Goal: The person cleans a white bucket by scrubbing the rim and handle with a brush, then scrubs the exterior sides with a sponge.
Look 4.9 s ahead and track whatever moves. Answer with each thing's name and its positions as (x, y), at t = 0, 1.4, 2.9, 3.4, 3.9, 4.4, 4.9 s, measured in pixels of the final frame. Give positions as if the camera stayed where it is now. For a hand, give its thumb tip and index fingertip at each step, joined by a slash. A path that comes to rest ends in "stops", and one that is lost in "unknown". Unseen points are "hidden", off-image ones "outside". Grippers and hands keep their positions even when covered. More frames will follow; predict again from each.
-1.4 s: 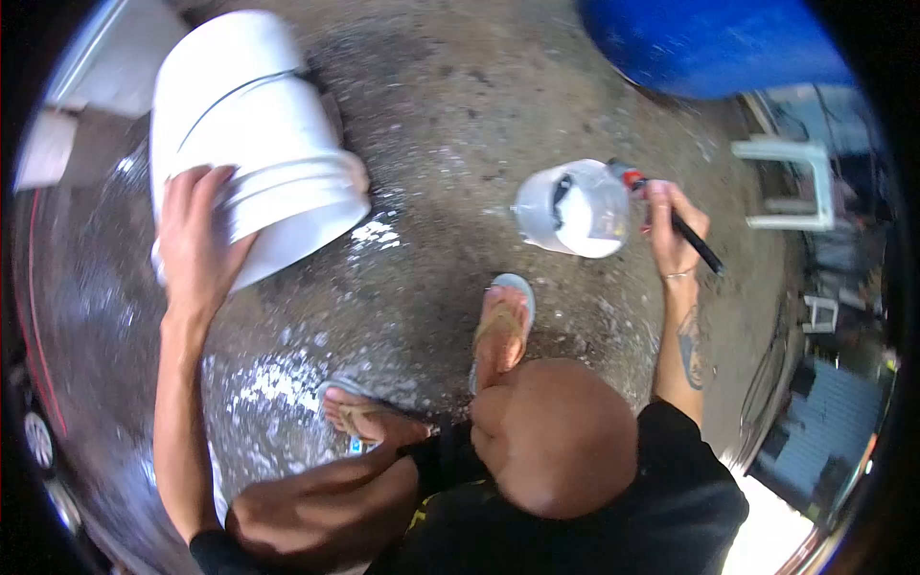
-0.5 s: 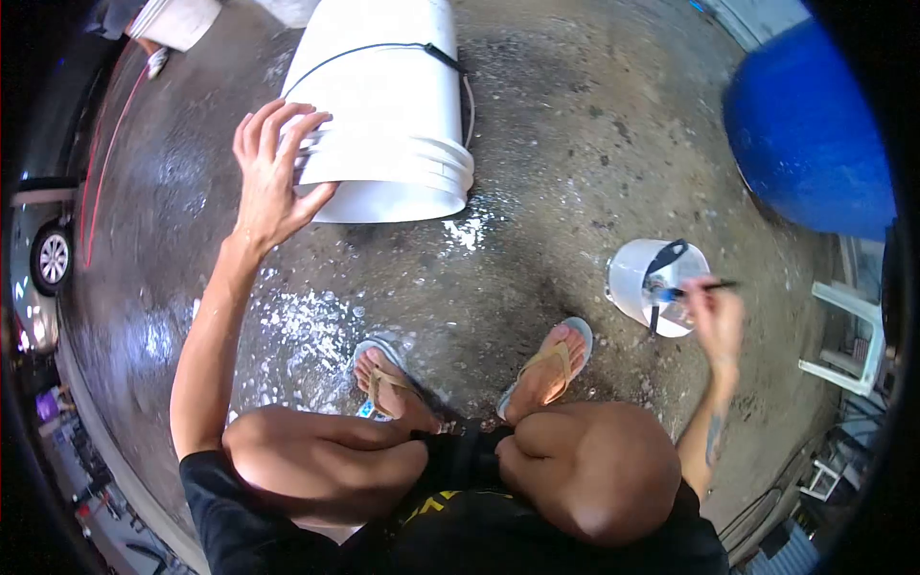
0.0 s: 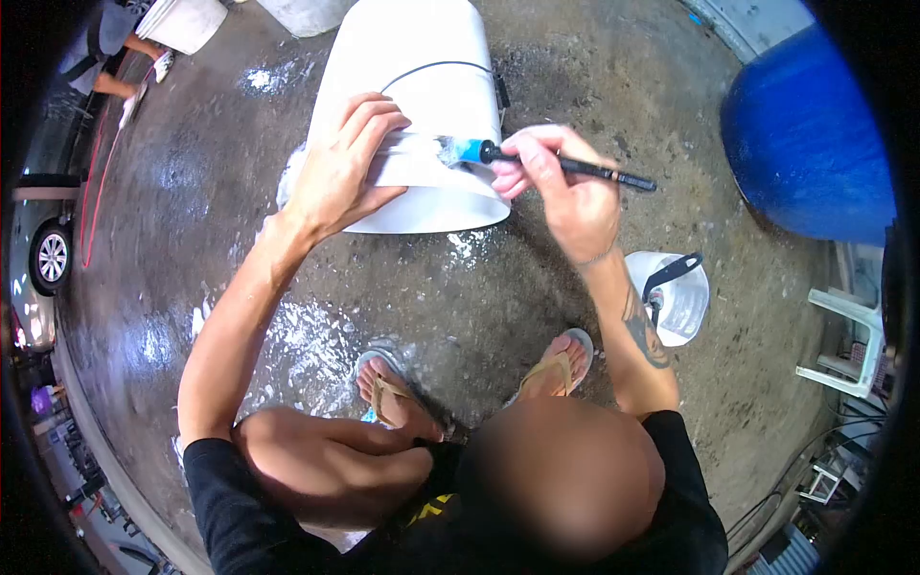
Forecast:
large white bucket with wire handle: (410, 115) (324, 125) (319, 148) (325, 149) (322, 146) (378, 149) (361, 153)
black detailing brush with blue collar: (543, 161) (447, 195) (434, 215) (419, 226) (434, 209) (542, 208) (514, 205)
left hand: (394, 175)/(406, 114) (294, 192)/(289, 140) (303, 219)/(293, 170) (307, 224)/(305, 171) (302, 220)/(297, 172) (324, 216)/(289, 187) (276, 220)/(250, 195)
right hand: (530, 136)/(514, 138) (428, 183)/(421, 193) (419, 194)/(407, 207) (393, 213)/(386, 218) (407, 193)/(402, 208) (524, 191)/(510, 203) (495, 185)/(479, 204)

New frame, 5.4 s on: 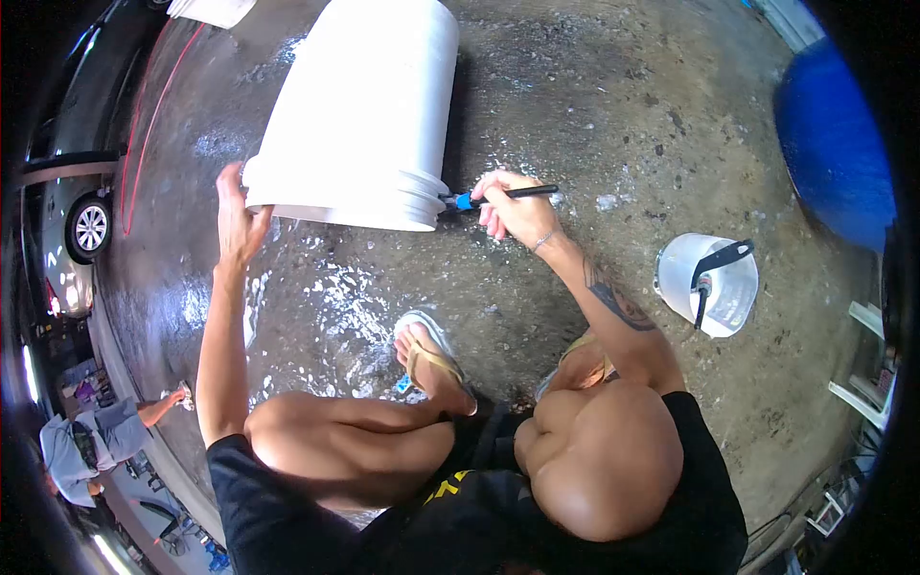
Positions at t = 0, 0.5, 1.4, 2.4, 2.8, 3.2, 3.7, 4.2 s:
large white bucket with wire handle: (365, 118) (331, 130) (399, 148) (389, 153) (389, 155) (389, 157) (378, 161) (340, 152)
black detailing brush with blue collar: (497, 197) (457, 202) (532, 261) (514, 243) (505, 259) (509, 249) (512, 245) (481, 237)
left hand: (267, 189)/(244, 157) (307, 206)/(310, 162) (390, 234)/(390, 183) (336, 209)/(316, 177) unknown
right hand: (485, 184)/(474, 194) (439, 192)/(434, 205) (497, 237)/(492, 234) (490, 228)/(498, 231) (475, 244)/(481, 242) (485, 240)/(498, 237) (492, 233)/(498, 234) (452, 226)/(434, 215)

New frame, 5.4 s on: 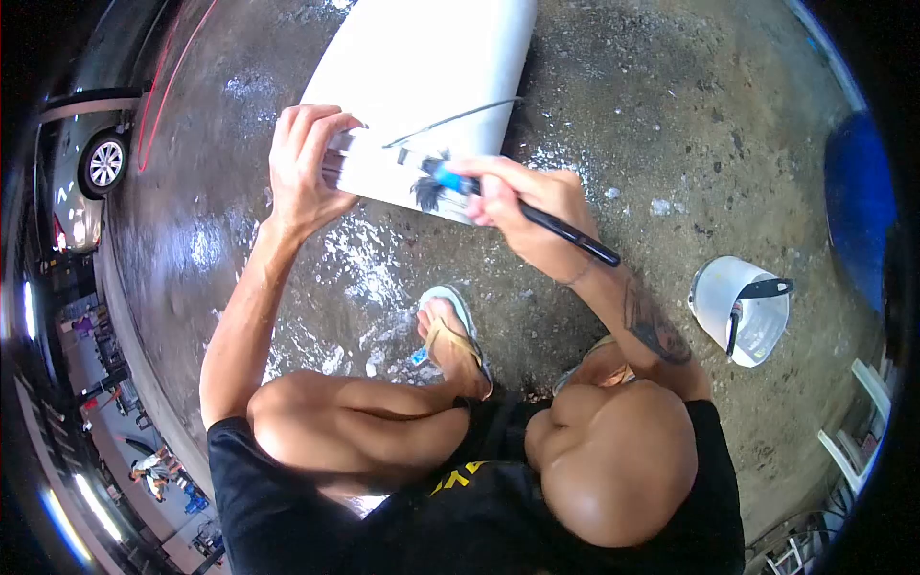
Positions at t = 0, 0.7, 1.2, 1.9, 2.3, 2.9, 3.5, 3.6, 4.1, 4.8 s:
large white bucket with wire handle: (420, 98) (416, 99) (459, 118) (445, 129) (434, 124) (394, 126) (385, 130) (388, 131) (449, 129) (494, 126)
black detailing brush with blue collar: (517, 210) (568, 229) (667, 216) (592, 221) (588, 219) (536, 213) (530, 211) (527, 220) (623, 265) (611, 279)
left hand: (366, 154)/(352, 111) (342, 143)/(325, 108) (376, 194)/(347, 144) (396, 199)/(377, 159) (362, 188)/(337, 154) (302, 178)/(274, 159) (297, 178)/(273, 161) (299, 175)/(275, 158) (392, 183)/(371, 155) (485, 209)/(489, 151)
right hand: (485, 177)/(464, 170) (542, 213)/(525, 206) (643, 198)/(620, 173) (554, 200)/(532, 186) (562, 209)/(547, 205) (511, 200)/(499, 203) (504, 199)/(488, 199) (492, 202)/(468, 199) (602, 239)/(578, 237) (593, 251)/(560, 243)

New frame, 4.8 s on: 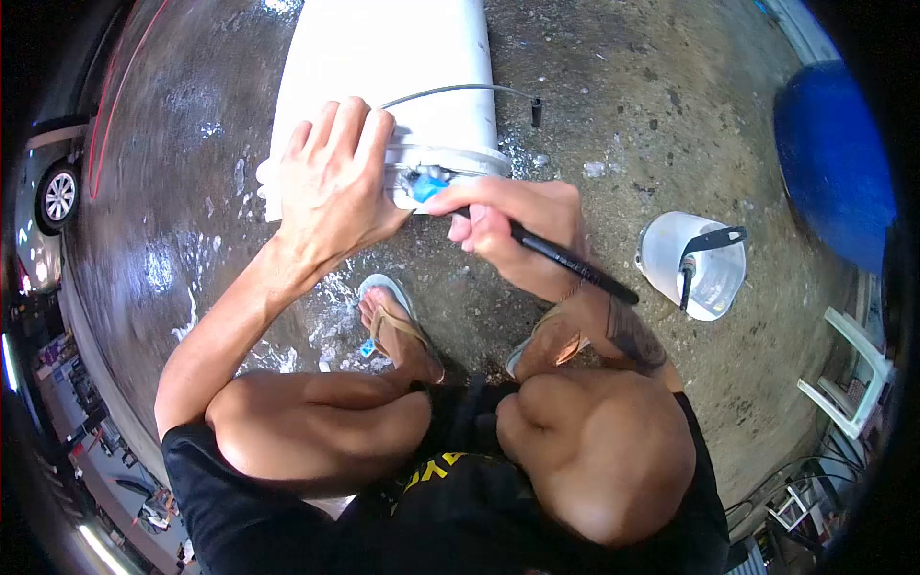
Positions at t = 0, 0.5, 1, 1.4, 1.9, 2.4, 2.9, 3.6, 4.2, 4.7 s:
large white bucket with wire handle: (388, 101) (401, 88) (392, 98) (439, 69) (445, 50) (464, 41) (412, 60) (445, 38) (459, 32) (458, 29)
black detailing brush with blue collar: (515, 233) (578, 214) (590, 204) (598, 203) (623, 208) (675, 197) (645, 156) (676, 122) (654, 82) (692, 155)
left hand: (390, 184)/(383, 126) (421, 190)/(424, 114) (336, 201)/(285, 127) (471, 162)/(469, 78) (474, 164)/(491, 75) (537, 154)/(572, 50) (320, 105)/(289, 81) (455, 93)/(426, 38) (475, 115)/(459, 46) (504, 117)/(484, 42)
right hand: (487, 204)/(457, 203) (548, 187)/(520, 186) (559, 175)/(546, 174) (499, 160)/(500, 143) (550, 164)/(553, 147) (610, 157)/(615, 147) (586, 127)/(583, 117) (609, 114)/(612, 97) (555, 98)/(568, 74) (617, 132)/(628, 113)

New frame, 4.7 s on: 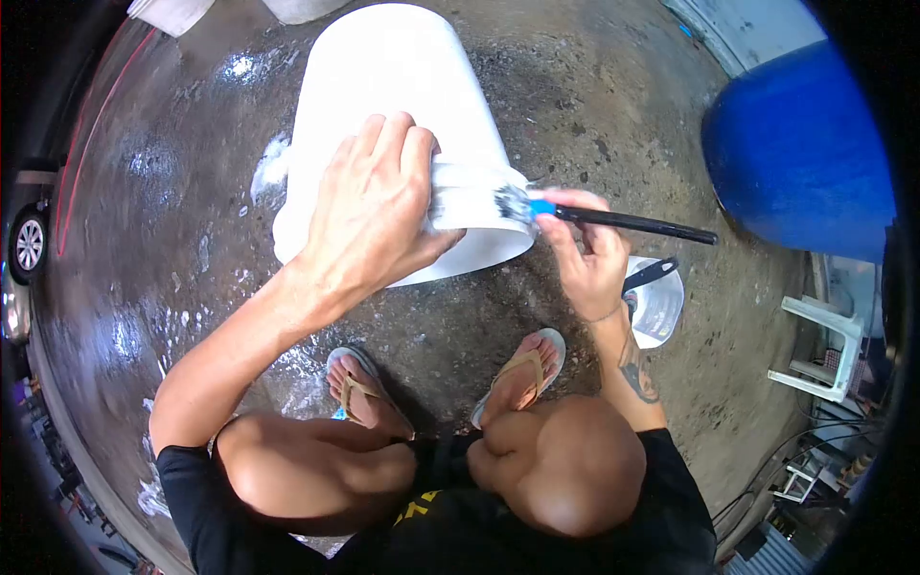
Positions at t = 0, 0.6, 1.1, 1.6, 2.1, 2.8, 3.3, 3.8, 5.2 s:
large white bucket with wire handle: (400, 138) (400, 156) (373, 125) (391, 130) (388, 132) (457, 115) (453, 113) (459, 109) (507, 100)
black detailing brush with blue collar: (604, 218) (586, 198) (581, 176) (548, 217) (553, 179) (634, 173) (606, 183) (638, 160) (603, 194)
left hand: (441, 212)/(421, 150) (342, 266)/(301, 196) (305, 199)/(292, 158) (354, 211)/(342, 162) (357, 206)/(341, 162) (493, 202)/(500, 117) (438, 194)/(451, 121) (440, 198)/(451, 123) (502, 205)/(495, 127)
right hand: (537, 211)/(545, 192) (509, 215)/(516, 192) (531, 178)/(542, 156) (464, 209)/(478, 186) (487, 190)/(499, 169) (584, 172)/(595, 158) (550, 175)/(565, 151) (589, 163)/(596, 153) (540, 171)/(549, 164)

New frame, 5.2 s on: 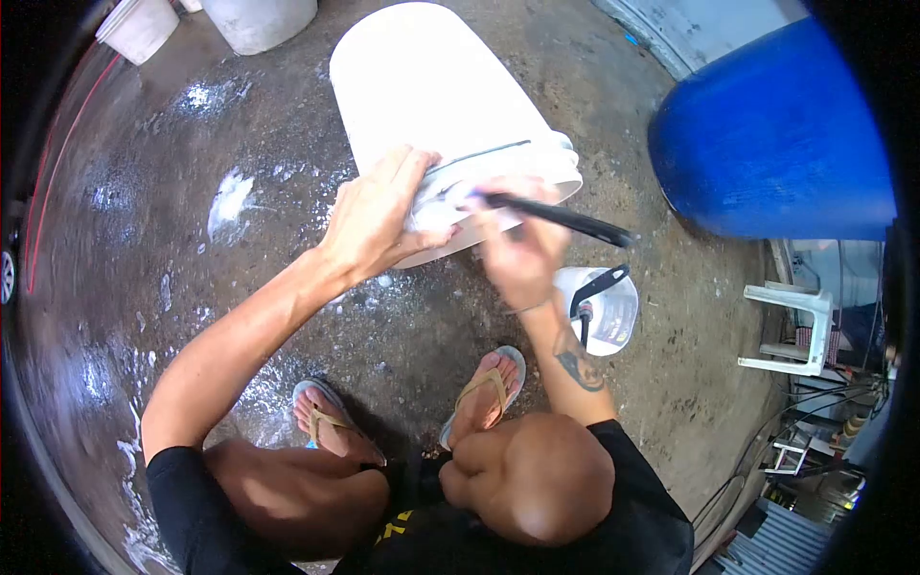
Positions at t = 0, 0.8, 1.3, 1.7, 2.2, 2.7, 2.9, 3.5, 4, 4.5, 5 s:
large white bucket with wire handle: (443, 129) (447, 129) (453, 139) (473, 142) (451, 152) (450, 149) (444, 149) (447, 148) (462, 141) (471, 141) (458, 149)
black detailing brush with blue collar: (539, 213) (622, 153) (630, 212) (647, 190) (626, 186) (627, 197) (578, 183) (632, 204) (572, 207) (653, 175) (633, 219)
left hand: (443, 232)/(432, 157) (421, 235)/(410, 164) (469, 206)/(487, 124) (414, 242)/(395, 184) (424, 259)/(383, 194) (423, 258)/(383, 192) (434, 249)/(401, 184) (433, 237)/(424, 177) (474, 232)/(470, 165) (432, 244)/(427, 183) (432, 237)/(435, 178)
right hand: (476, 197)/(484, 189) (565, 160)/(580, 146) (562, 200)/(585, 184) (580, 199)/(599, 182) (553, 194)/(570, 177) (575, 193)/(586, 183) (514, 199)/(524, 182) (562, 200)/(571, 186) (500, 213)/(510, 191) (600, 174)/(610, 164) (578, 214)/(591, 200)

